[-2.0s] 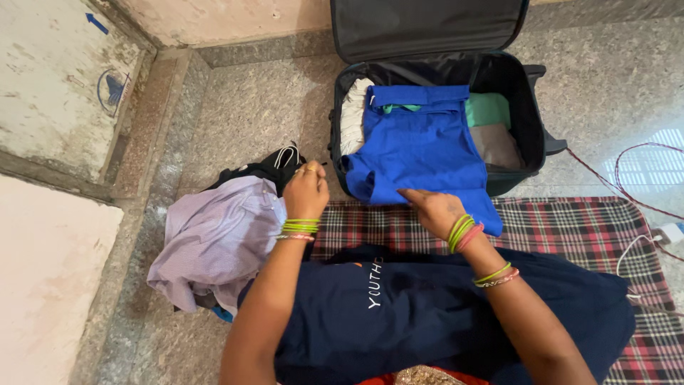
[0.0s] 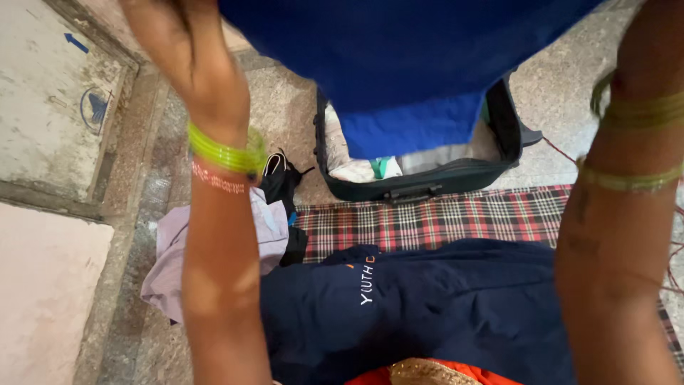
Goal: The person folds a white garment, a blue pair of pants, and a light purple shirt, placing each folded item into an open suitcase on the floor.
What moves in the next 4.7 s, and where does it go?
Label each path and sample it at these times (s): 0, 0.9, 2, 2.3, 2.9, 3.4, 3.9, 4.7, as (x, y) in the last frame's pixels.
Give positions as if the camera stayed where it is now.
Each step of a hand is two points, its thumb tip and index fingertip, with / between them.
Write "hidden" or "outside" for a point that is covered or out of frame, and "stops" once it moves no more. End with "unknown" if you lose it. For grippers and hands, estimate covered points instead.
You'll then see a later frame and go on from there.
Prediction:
blue pants with green drawstring: (411, 53) (394, 182) (392, 160) (396, 164) (395, 177) (397, 185) (401, 189) (401, 168)
left hand: (198, 3)/outside (344, 215)/(333, 206) (338, 227)/(351, 170) (361, 206)/(372, 191) (336, 212)/(342, 197) (339, 207)/(342, 204) (342, 208)/(346, 209) (334, 199)/(314, 157)
right hand: (534, 28)/(546, 11) (445, 222)/(456, 181) (413, 211)/(399, 195) (422, 228)/(415, 202) (467, 215)/(458, 195) (456, 195)/(452, 187) (459, 201)/(465, 189) (411, 199)/(401, 185)

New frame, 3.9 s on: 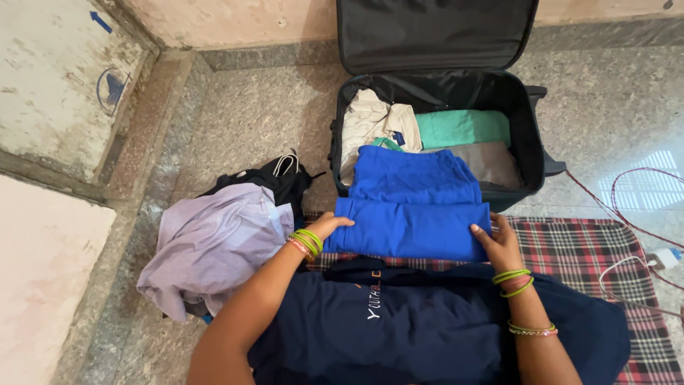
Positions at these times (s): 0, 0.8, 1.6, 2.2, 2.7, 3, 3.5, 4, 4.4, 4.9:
blue pants with green drawstring: (414, 209) (418, 191) (404, 211) (402, 194) (395, 195) (412, 187) (452, 201) (453, 190) (443, 225) (450, 219)
left hand: (352, 223)/(355, 223) (347, 215)/(330, 170) (343, 234)/(350, 217) (345, 190)/(344, 189) (347, 191)/(346, 190) (373, 209)/(375, 184) (382, 253)/(408, 248) (390, 254)/(409, 247) (402, 278)/(402, 274) (379, 223)/(393, 223)
right hand: (473, 227)/(479, 215) (426, 223)/(417, 208) (489, 248)/(487, 236) (466, 180)/(473, 166) (457, 189)/(461, 178) (461, 212)/(434, 215) (537, 215)/(502, 177) (508, 203)/(487, 178) (466, 225)/(459, 213) (471, 228)/(471, 215)

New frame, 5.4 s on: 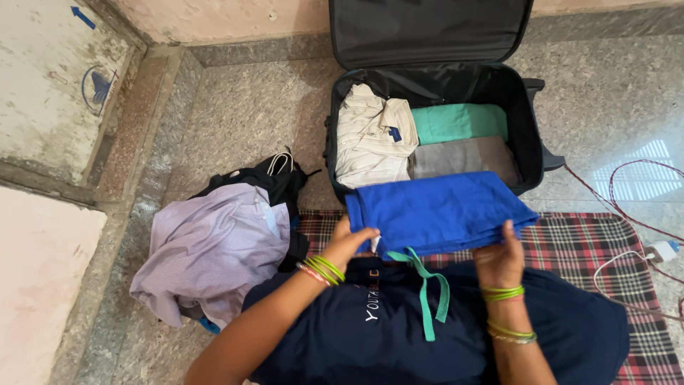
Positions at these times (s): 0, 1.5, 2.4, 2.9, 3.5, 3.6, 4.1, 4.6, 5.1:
blue pants with green drawstring: (438, 214) (450, 126) stops
light purple shirt: (212, 250) (212, 250) (192, 260) (288, 235) (382, 237) (381, 241) (376, 242) (373, 241) (400, 243)
left hand: (376, 232)/(374, 220) (250, 231)/(225, 205) (217, 223)/(214, 218) (323, 178)/(323, 171) (356, 186)/(356, 174) (360, 195)/(352, 172) (349, 200)/(358, 183) (342, 201)/(357, 189) (340, 207)/(343, 196)
right hand: (504, 223)/(497, 206) (445, 243)/(443, 234) (440, 254)/(437, 242) (428, 256)/(431, 222) (429, 246)/(422, 245) (433, 245)/(425, 236) (404, 272)/(408, 244) (411, 260)/(410, 237) (484, 231)/(465, 216)

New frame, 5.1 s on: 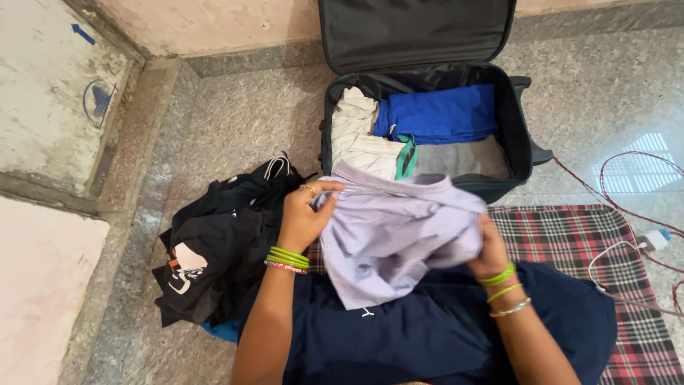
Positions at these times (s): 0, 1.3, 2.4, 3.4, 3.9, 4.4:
light purple shirt: (395, 230) (414, 229) (423, 241) (426, 158) (427, 159) (429, 164)
left hand: (336, 197)/(338, 187) (330, 230)/(316, 205) (240, 197)/(242, 186) (375, 208)/(371, 219) (429, 207)/(422, 218) (335, 206)/(345, 201)
right hand: (477, 216)/(458, 203) (519, 222)/(511, 208) (648, 121)/outside (480, 216)/(483, 216) (461, 215)/(475, 226) (539, 218)/(536, 212)

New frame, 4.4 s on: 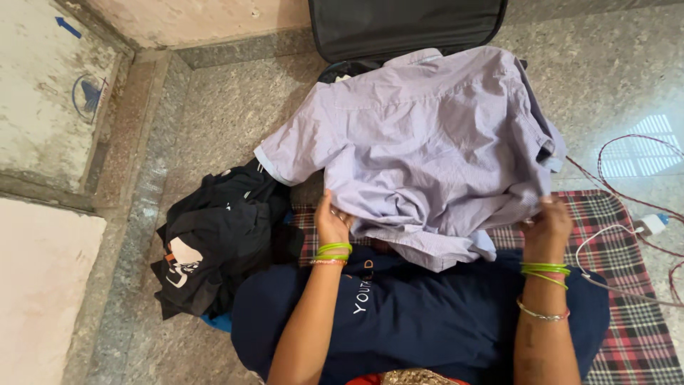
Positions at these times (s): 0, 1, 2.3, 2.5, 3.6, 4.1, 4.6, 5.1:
light purple shirt: (422, 155) (423, 157) (424, 216) (416, 225) (405, 216) (407, 217) (397, 214) (399, 213)
left hand: (329, 199)/(339, 194) (387, 242)/(381, 238) (216, 312)/(216, 279) (201, 333)/(213, 312) (413, 317)/(430, 293) (427, 165)/(432, 158) (432, 137)/(423, 151) (489, 66)/(482, 64)
right hand: (534, 207)/(531, 201) (475, 230)/(471, 226) (609, 311)/(610, 301) (616, 330)/(617, 314) (558, 147)/(549, 161) (484, 128)/(488, 119) (552, 235)/(563, 206) (591, 311)/(598, 298)

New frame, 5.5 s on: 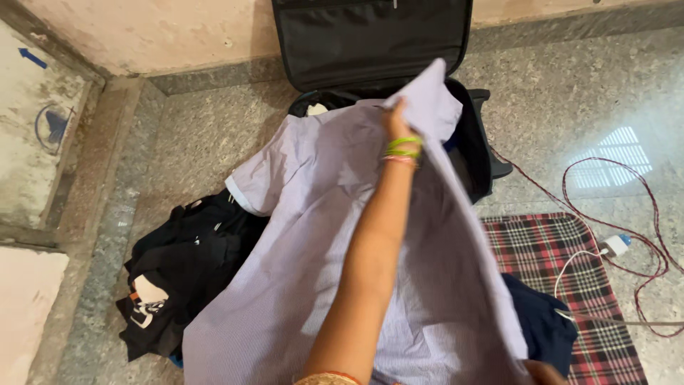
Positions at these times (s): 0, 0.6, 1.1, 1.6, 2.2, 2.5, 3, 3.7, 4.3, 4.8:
light purple shirt: (358, 241) (348, 254) (341, 256) (351, 237) (362, 234) (359, 234) (352, 244) (318, 238) (362, 239) (367, 253)
left hand: (405, 97)/(403, 93) outside outside (258, 189)/(250, 185) (269, 192)/(254, 189) (225, 168)/(219, 163) (286, 171)/(263, 146) (224, 303)/(226, 288) (260, 384)/(261, 360) (284, 380)/(280, 361)
right hand: (540, 360)/(553, 346) (508, 364)/(506, 346) (435, 384)/(433, 382) (310, 316)/(301, 299) (319, 349)/(312, 333) (325, 293)/(314, 267) (300, 129)/(308, 122) (322, 52)/(316, 52) (415, 140)/(423, 140) outside

